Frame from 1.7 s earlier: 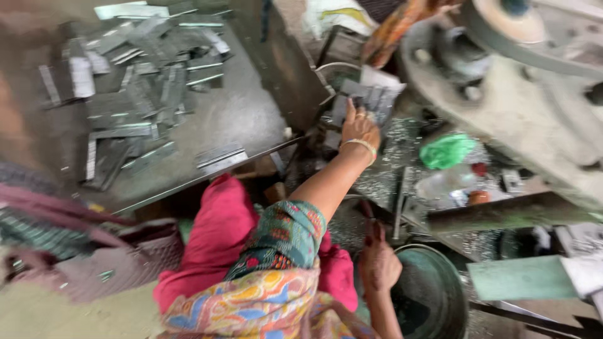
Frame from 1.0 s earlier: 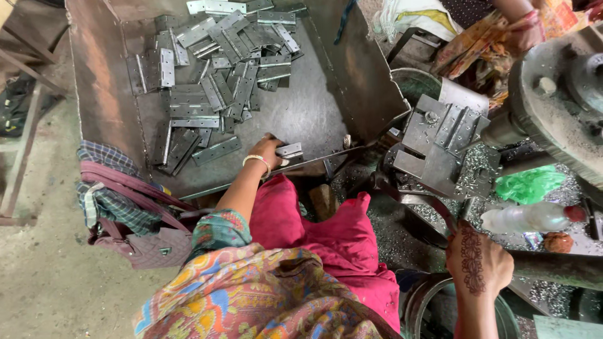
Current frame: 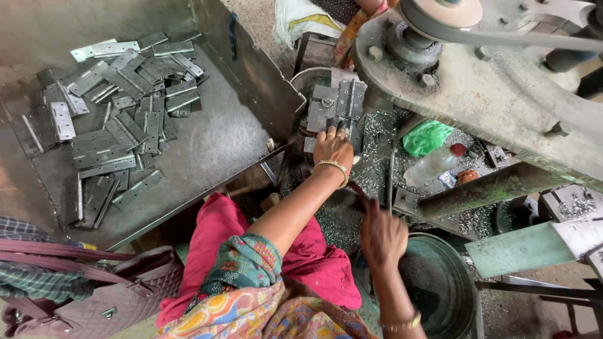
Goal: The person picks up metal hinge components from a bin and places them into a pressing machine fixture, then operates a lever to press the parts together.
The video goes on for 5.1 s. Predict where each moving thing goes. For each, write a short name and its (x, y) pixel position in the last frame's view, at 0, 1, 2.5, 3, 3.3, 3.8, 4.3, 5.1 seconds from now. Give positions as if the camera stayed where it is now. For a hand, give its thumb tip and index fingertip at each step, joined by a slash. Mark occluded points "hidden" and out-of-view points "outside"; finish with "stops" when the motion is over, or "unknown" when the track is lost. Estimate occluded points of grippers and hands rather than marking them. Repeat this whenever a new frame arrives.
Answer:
curved red press lever: (361, 195) (361, 198) (363, 205) (358, 216) (360, 191) (361, 198) (357, 200) (368, 232)
steel hinge: (343, 135) (350, 117) (341, 145) (343, 135) (343, 138) (344, 130) (344, 123) (347, 130)
left hand: (345, 148)/(343, 141) (351, 141)/(346, 141) (353, 162)/(347, 157) (341, 154)/(340, 145) (337, 166)/(337, 160) (344, 160)/(336, 161) (344, 148)/(339, 152) (334, 143)/(332, 130)
right hand: (370, 216)/(373, 205) (370, 214)/(374, 209) (372, 213)/(375, 225) (362, 240)/(372, 229) (375, 206)/(378, 217) (367, 216)/(374, 214) (365, 214)/(370, 214) (371, 254)/(372, 230)

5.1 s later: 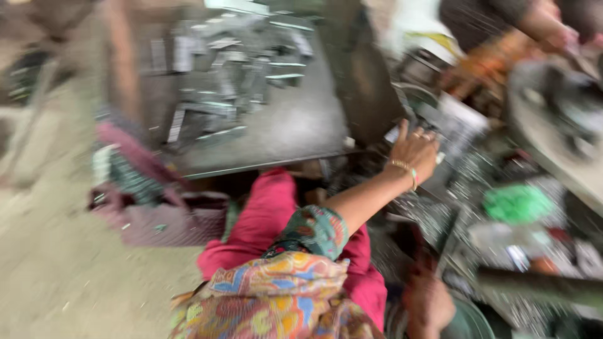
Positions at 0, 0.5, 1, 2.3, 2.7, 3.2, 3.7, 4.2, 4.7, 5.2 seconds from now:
curved red press lever: (421, 252) (418, 223) (415, 229) (425, 227) (423, 231) (422, 229) (419, 235) (432, 224) (429, 225) (434, 231)
steel hinge: (450, 143) (461, 123) (461, 123) (461, 123) (461, 123) (461, 123) (461, 123) (461, 123) hidden hidden
steel hinge: (221, 137) (213, 141) (223, 128) (446, 165) (455, 150) (452, 141) (453, 144) (460, 138) (454, 132) (426, 173)
left hand: (427, 151)/(430, 137) (210, 144)/(207, 141) (230, 139)/(232, 140) (426, 181)/(427, 168) (428, 173)/(424, 170) (431, 174)/(424, 169) (438, 171)/(430, 169) (441, 160)/(433, 160) (439, 163)/(440, 146) (465, 174)/(460, 168)
right hand: (416, 275)/(426, 251) (420, 254)/(427, 236) (414, 250)/(418, 240) (423, 238)/(444, 232) (420, 253)/(431, 246) (425, 253)/(439, 239) (420, 261)/(435, 246) (430, 253)/(437, 233) (428, 250)/(438, 241) (429, 243)/(438, 248)

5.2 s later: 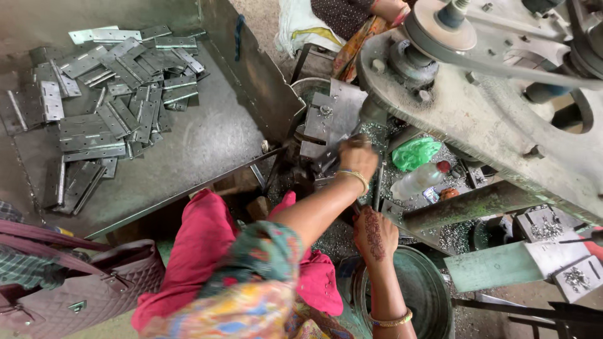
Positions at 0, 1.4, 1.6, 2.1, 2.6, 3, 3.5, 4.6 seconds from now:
curved red press lever: (357, 207) (345, 219) (348, 217) (348, 212) (350, 214) (355, 202) (352, 200) (379, 201)
steel hinge: (332, 159) (340, 132) (344, 131) (346, 125) (350, 116) hidden hidden hidden
steel hinge: hidden hidden hidden hidden hidden hidden (131, 174) (320, 193)
left hand: (366, 151)/(362, 147) (340, 160)/(332, 162) (341, 159)/(335, 163) (344, 144)/(339, 146) (344, 150)/(340, 149) (251, 153)/(255, 140) (153, 184)/(111, 171) (317, 180)/(313, 180)
right hand: (355, 219)/(364, 221) (347, 234)/(356, 224) (352, 238)/(361, 226) (355, 231)/(361, 214) (354, 234)/(361, 218) (355, 220)/(359, 219) (361, 226)/(366, 217) (328, 200)/(320, 188)

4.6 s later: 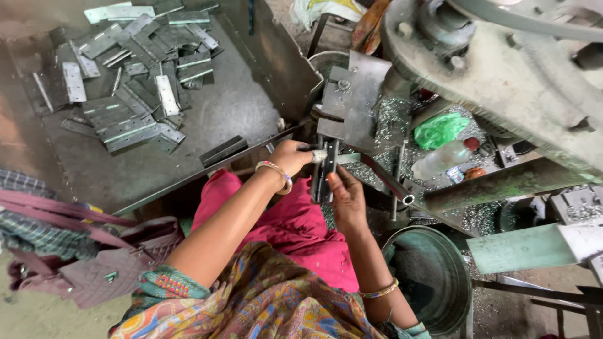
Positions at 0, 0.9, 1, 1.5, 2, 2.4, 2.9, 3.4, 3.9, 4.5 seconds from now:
curved red press lever: (384, 176) (365, 187) (366, 182) (366, 185) (371, 198) (369, 197) (372, 189) (375, 180) (369, 182) (374, 193)
steel hinge: (325, 169) (354, 112) (355, 115) (354, 117) (356, 107) (357, 100) (363, 93) (366, 93) (361, 93) (356, 119)
left hand: (321, 156)/(318, 157) (348, 148)/(346, 140) (346, 147)/(346, 141) (356, 143)/(348, 144) (358, 134)/(354, 134) (356, 134)/(352, 135) (366, 123)/(363, 124) (363, 121)/(358, 121) (354, 135)/(357, 116) (375, 135)/(370, 125)
right hand: (332, 175)/(325, 164) (370, 208)/(377, 196) (370, 206)/(376, 192) (372, 209)/(376, 200) (377, 211)/(387, 193) (375, 218)/(385, 197) (375, 214)/(381, 193) (387, 207)/(392, 204) (377, 207)/(387, 210) (373, 205)/(383, 201)

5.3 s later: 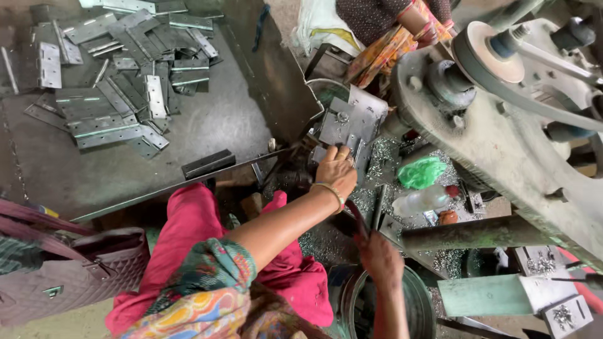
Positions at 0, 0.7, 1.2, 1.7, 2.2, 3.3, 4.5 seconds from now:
curved red press lever: (359, 218) (349, 226) (346, 233) (351, 233) (354, 233) (357, 222) (354, 229)
steel hinge: (354, 153) (350, 126) (353, 119) (357, 128) stops
steel hinge: (207, 161) (207, 161) (207, 161) (205, 174) (206, 170) (354, 158) (355, 146)
left hand: (345, 179)/(340, 173) (356, 158)/(350, 157) (352, 143)/(347, 139) (205, 182)/(203, 177) (203, 168)/(201, 167) (356, 168)/(351, 159) (349, 170)/(344, 168)
right hand: (361, 235)/(372, 241) (352, 243)/(365, 248) (348, 247)/(359, 251) (351, 255)/(367, 257) (285, 227)/(294, 206) (358, 241)/(363, 221) (354, 244)/(369, 244)

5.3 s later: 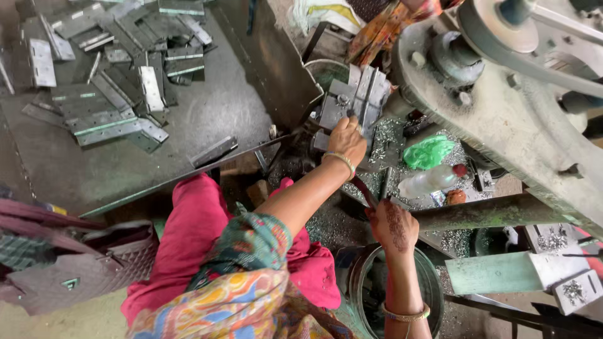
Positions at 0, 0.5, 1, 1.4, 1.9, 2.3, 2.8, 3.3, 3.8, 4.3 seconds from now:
curved red press lever: (366, 192) (364, 195) (362, 199) (367, 204) (365, 197) (354, 220) (356, 214) (356, 220) (353, 213) (349, 221)
steel hinge: (362, 116) (366, 108) (362, 129) (358, 152) (358, 142) (350, 135) (351, 129) (354, 134) (359, 121) (349, 124)
left hand: (356, 147)/(348, 149) (357, 127)/(352, 130) (356, 163)/(348, 145) (390, 147)/(395, 137) (348, 172)/(343, 165) (343, 159)/(338, 155) (351, 158)/(345, 158) (354, 155)/(346, 155) (353, 155)/(345, 154) (341, 137)/(343, 122)
right hand: (370, 219)/(383, 221) (370, 221)/(384, 221) (365, 220)/(376, 219) (364, 214)/(377, 217) (365, 213)/(378, 215) (355, 240)/(363, 229) (354, 234)/(366, 235) (357, 236)/(368, 239) (358, 242)/(368, 233) (359, 248)/(369, 254)

